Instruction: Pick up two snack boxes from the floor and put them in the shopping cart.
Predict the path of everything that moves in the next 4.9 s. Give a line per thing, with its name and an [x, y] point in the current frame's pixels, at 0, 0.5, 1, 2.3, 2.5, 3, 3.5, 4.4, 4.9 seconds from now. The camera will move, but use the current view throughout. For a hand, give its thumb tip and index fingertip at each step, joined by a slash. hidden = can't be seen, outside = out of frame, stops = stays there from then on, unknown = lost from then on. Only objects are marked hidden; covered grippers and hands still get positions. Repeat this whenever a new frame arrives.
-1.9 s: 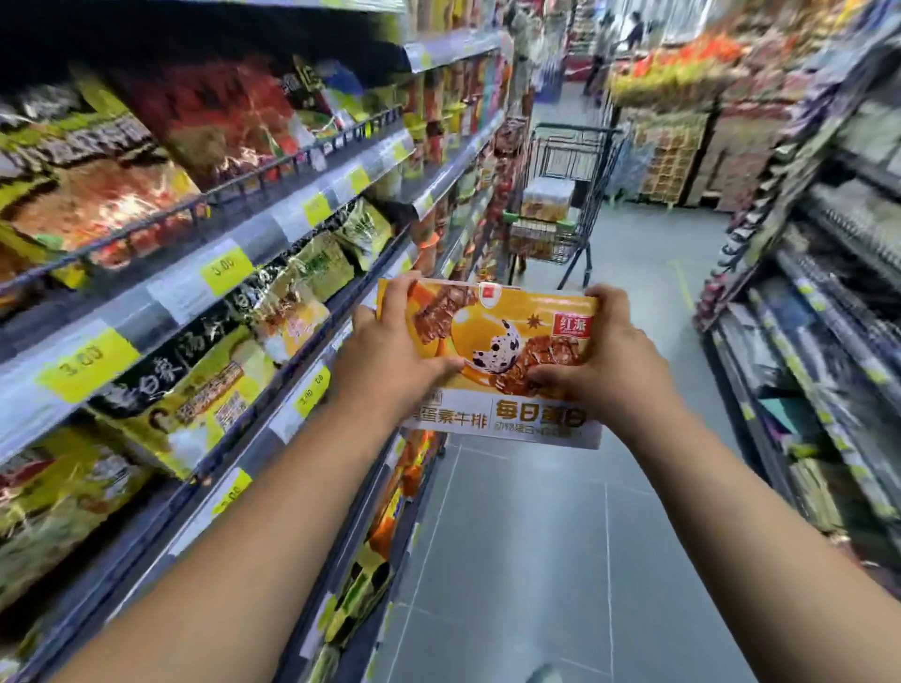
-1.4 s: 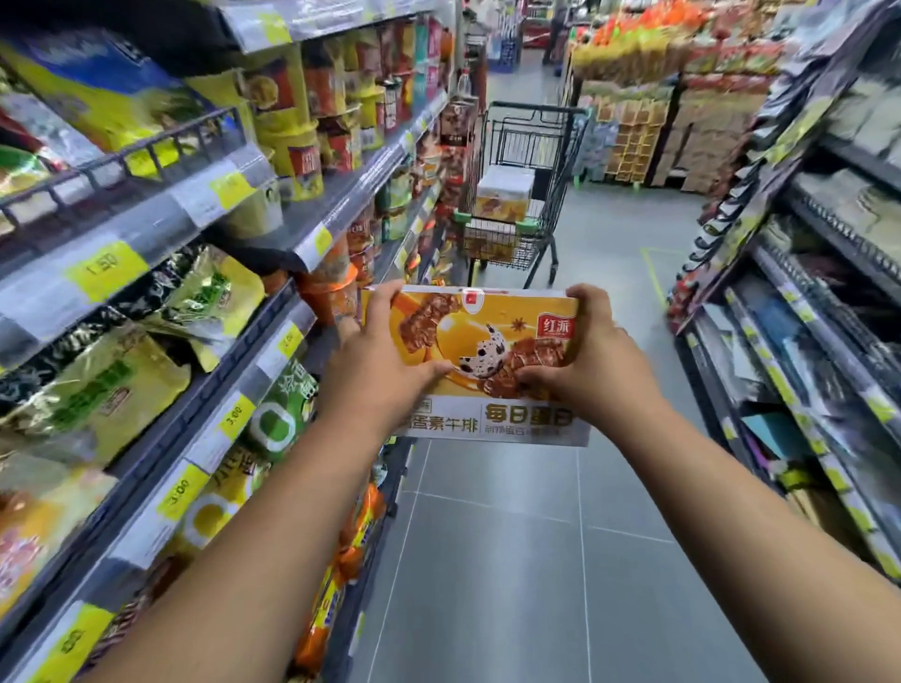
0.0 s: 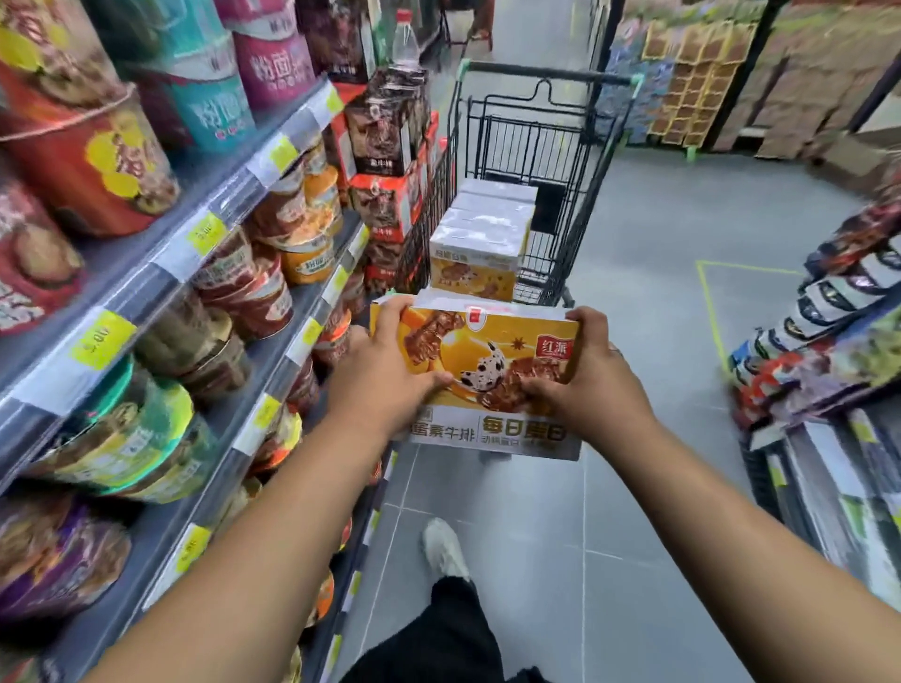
yellow and white snack box: [483, 376] [482, 255] [483, 231] [469, 262] [467, 245] [463, 262] [463, 262] hidden hidden
left hand: [454, 362]/[409, 292] [462, 255]/[436, 207] [459, 236]/[434, 214] [442, 265]/[431, 250] [441, 254]/[421, 234] [436, 254]/[385, 223] [396, 429]/[276, 409] unknown
right hand: [522, 372]/[563, 310] [514, 265]/[538, 228] [516, 241]/[522, 220] [493, 272]/[502, 254] [497, 254]/[497, 231] [464, 240]/[440, 200] [404, 371]/[328, 305] unknown

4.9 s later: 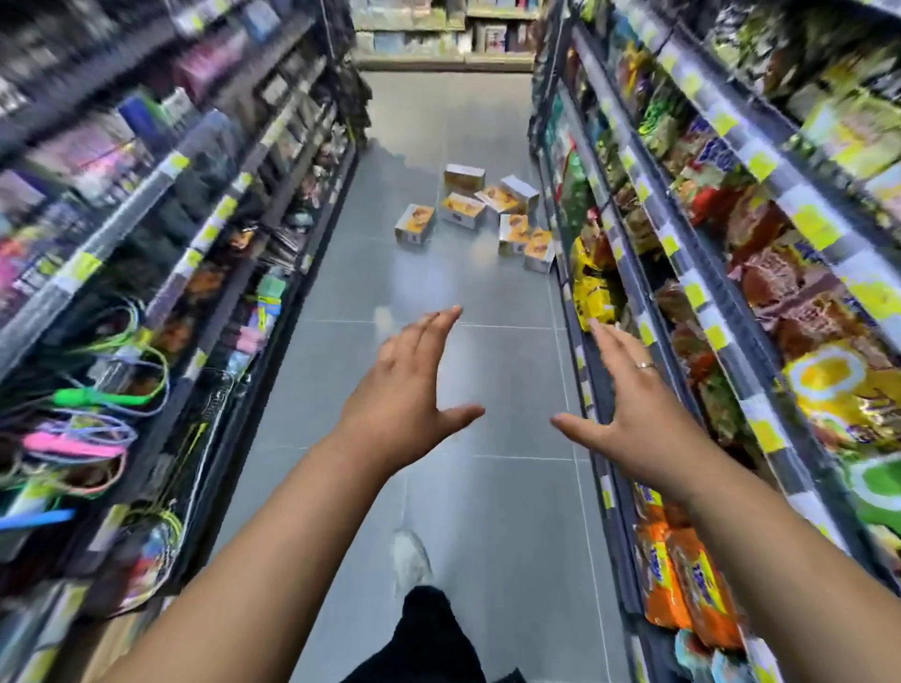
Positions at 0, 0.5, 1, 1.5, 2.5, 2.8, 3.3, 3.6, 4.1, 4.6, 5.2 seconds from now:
yellow and white snack box: [414, 224] [414, 224] [414, 224] [414, 224] [414, 224] [414, 224] [415, 224] [416, 243] [415, 210] [421, 128] [437, 24]
left hand: [483, 403]/[454, 299] [396, 227]/[375, 161] [389, 138]/[370, 94] [382, 92]/[364, 60] [398, 100]/[393, 87] [406, 128]/[397, 124] [408, 200]/[396, 195] [409, 221]/[397, 228] [408, 185]/[398, 193] [408, 106]/[397, 105] [419, 9]/outside
right hand: [552, 413]/[590, 311] [442, 231]/[467, 168] [431, 136]/[441, 96] [408, 83]/[414, 54] [404, 93]/[418, 85] [403, 132]/[418, 128] [413, 201]/[425, 192] [415, 215]/[427, 210] [413, 181]/[427, 177] [418, 96]/[436, 91] outside

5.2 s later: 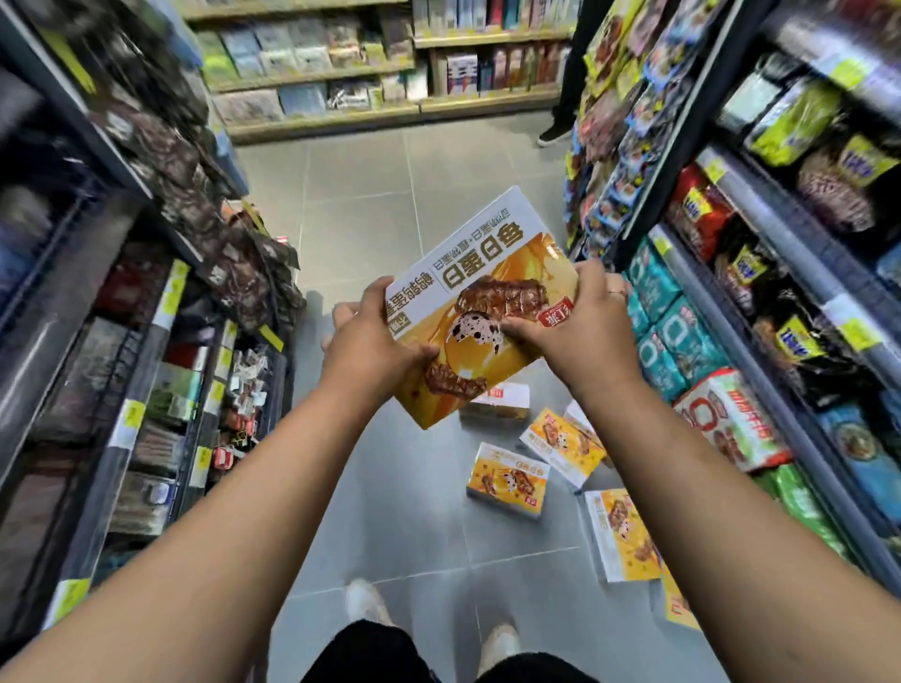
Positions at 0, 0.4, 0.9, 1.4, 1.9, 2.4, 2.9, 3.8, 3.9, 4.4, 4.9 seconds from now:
yellow and white snack box: [479, 307] [583, 218] [857, 251] hidden hidden hidden hidden hidden hidden hidden hidden
left hand: [439, 345]/[392, 277] [524, 252]/[464, 153] [737, 282]/[718, 97] unknown
right hand: [498, 317]/[562, 279] [652, 244]/[775, 188] outside unknown

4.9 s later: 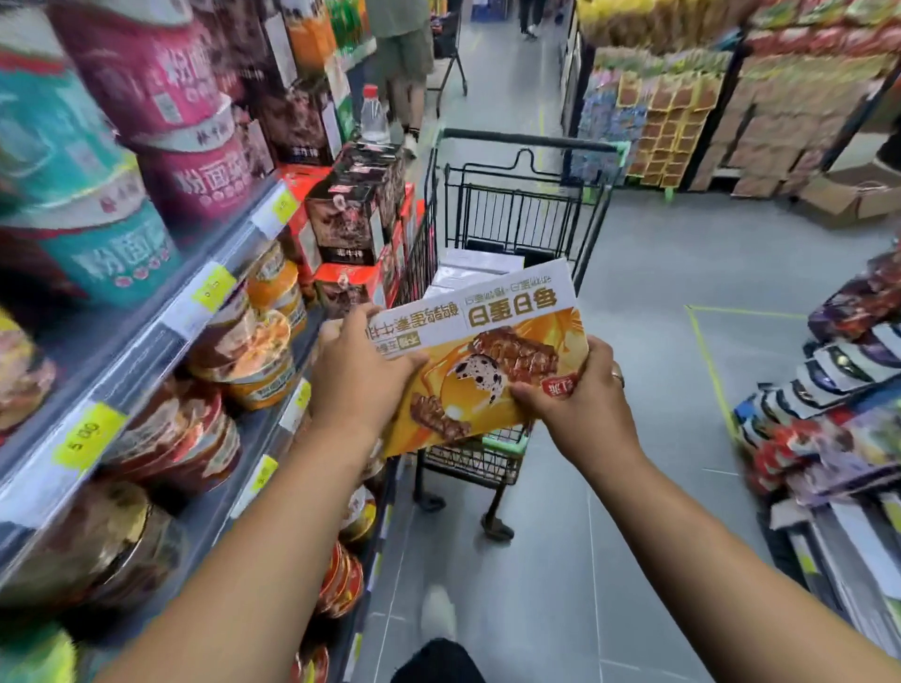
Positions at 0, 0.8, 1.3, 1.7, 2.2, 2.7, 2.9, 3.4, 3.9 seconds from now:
yellow and white snack box: [476, 359] [484, 214] [488, 201] [485, 217] [482, 201] [486, 210] [486, 210] hidden hidden
left hand: [431, 342]/[386, 298] [459, 206]/[443, 183] [466, 198]/[455, 178] [463, 225]/[456, 201] [488, 226]/[487, 190] [616, 254]/[632, 199] [704, 284]/[733, 216] outside unknown
right hand: [511, 374]/[574, 329] [497, 232]/[529, 226] [504, 225]/[538, 203] [503, 240]/[529, 218] [514, 228]/[544, 199] [632, 254]/[692, 214] [718, 290]/[809, 244] outside unknown

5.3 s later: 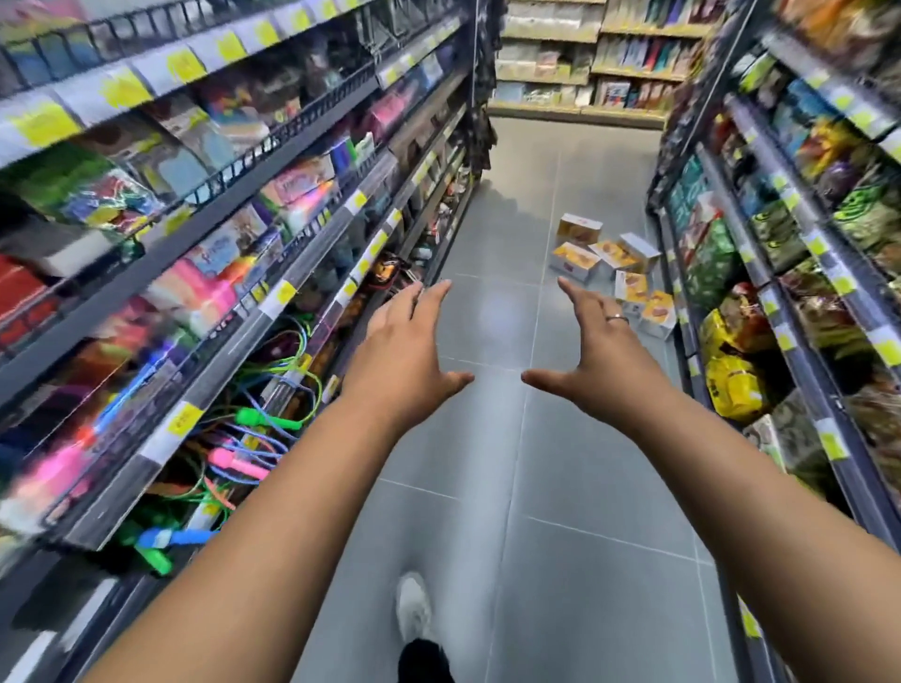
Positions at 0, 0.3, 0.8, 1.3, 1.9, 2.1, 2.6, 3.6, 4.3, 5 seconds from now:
yellow and white snack box: [579, 230] [579, 230] [579, 230] [579, 230] [579, 230] [579, 230] [579, 230] [579, 230] [589, 214] [638, 128]
left hand: [474, 369]/[444, 272] [479, 253]/[465, 181] [525, 160]/[522, 108] [549, 110]/[544, 74] [557, 88]/[560, 65] [569, 87]/[573, 65] [595, 101]/[598, 86] [573, 205]/[579, 197] [572, 206]/[580, 201] [614, 120]/[630, 113]
right hand: [523, 371]/[562, 273] [518, 258]/[558, 188] [557, 171]/[590, 122] [578, 122]/[600, 88] [579, 99]/[601, 78] [589, 99]/[612, 80] [615, 112]/[630, 99] [596, 212]/[606, 202] [597, 217]/[605, 210] [645, 131]/[659, 121]

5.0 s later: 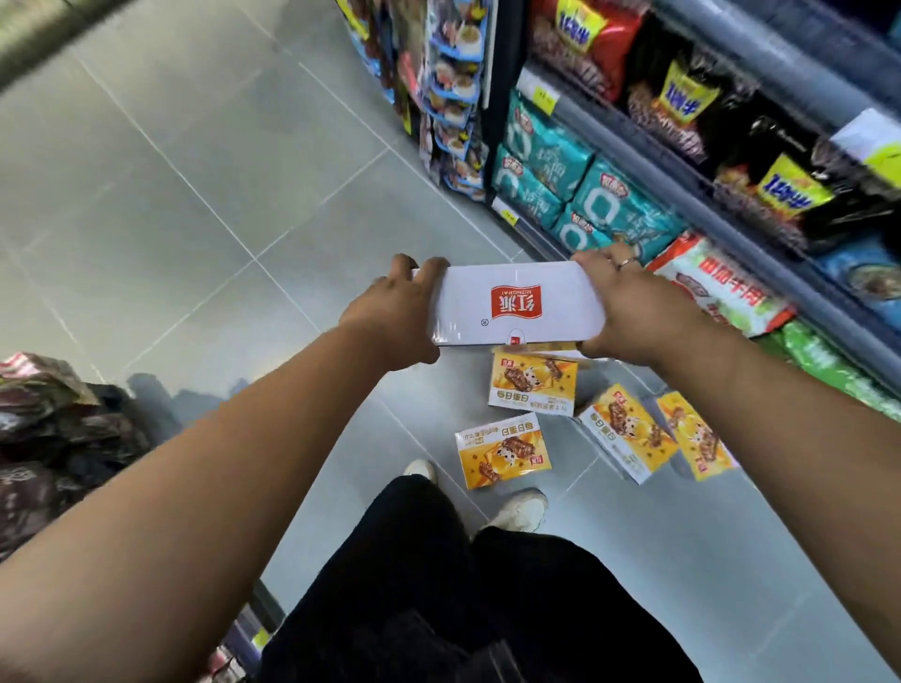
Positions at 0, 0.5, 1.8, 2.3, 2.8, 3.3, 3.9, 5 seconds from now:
yellow and white snack box: [515, 304] [662, 302] hidden hidden hidden hidden hidden hidden
left hand: [430, 348]/[440, 265] [504, 321]/[592, 175] unknown
right hand: [588, 345]/[577, 253] [781, 437]/[854, 262] unknown

